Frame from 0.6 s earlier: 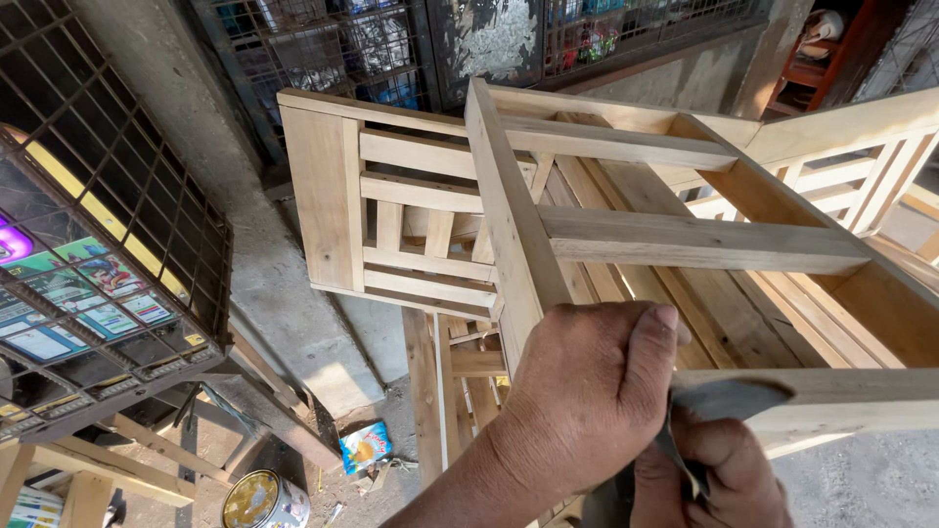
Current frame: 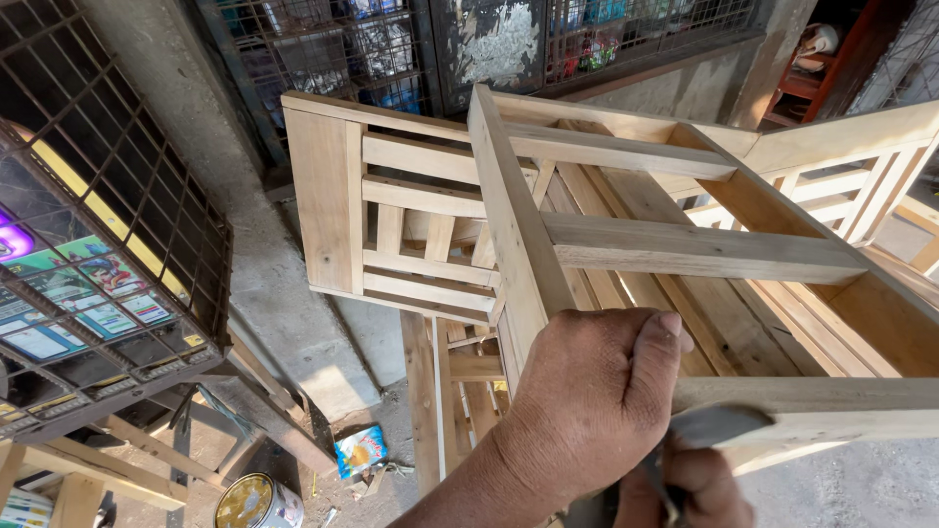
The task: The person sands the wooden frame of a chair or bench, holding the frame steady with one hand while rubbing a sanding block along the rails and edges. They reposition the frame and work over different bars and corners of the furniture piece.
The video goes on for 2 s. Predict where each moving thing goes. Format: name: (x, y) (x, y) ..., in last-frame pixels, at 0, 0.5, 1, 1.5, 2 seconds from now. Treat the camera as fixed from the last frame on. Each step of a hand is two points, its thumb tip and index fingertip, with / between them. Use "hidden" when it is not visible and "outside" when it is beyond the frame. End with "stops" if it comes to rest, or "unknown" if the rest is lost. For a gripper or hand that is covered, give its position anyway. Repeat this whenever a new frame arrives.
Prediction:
dark gray sandpaper sheet: (678, 447) (662, 451) (673, 478) (626, 469) (634, 463)
left hand: (672, 315)/(679, 359) (669, 316)/(677, 360) (677, 320)/(665, 372) (654, 297)/(669, 351) (660, 305)/(675, 353)
right hand: (641, 440)/(658, 462) (627, 445)/(649, 465) (619, 465)/(638, 465) (621, 466)/(639, 446) (604, 489)/(609, 478)

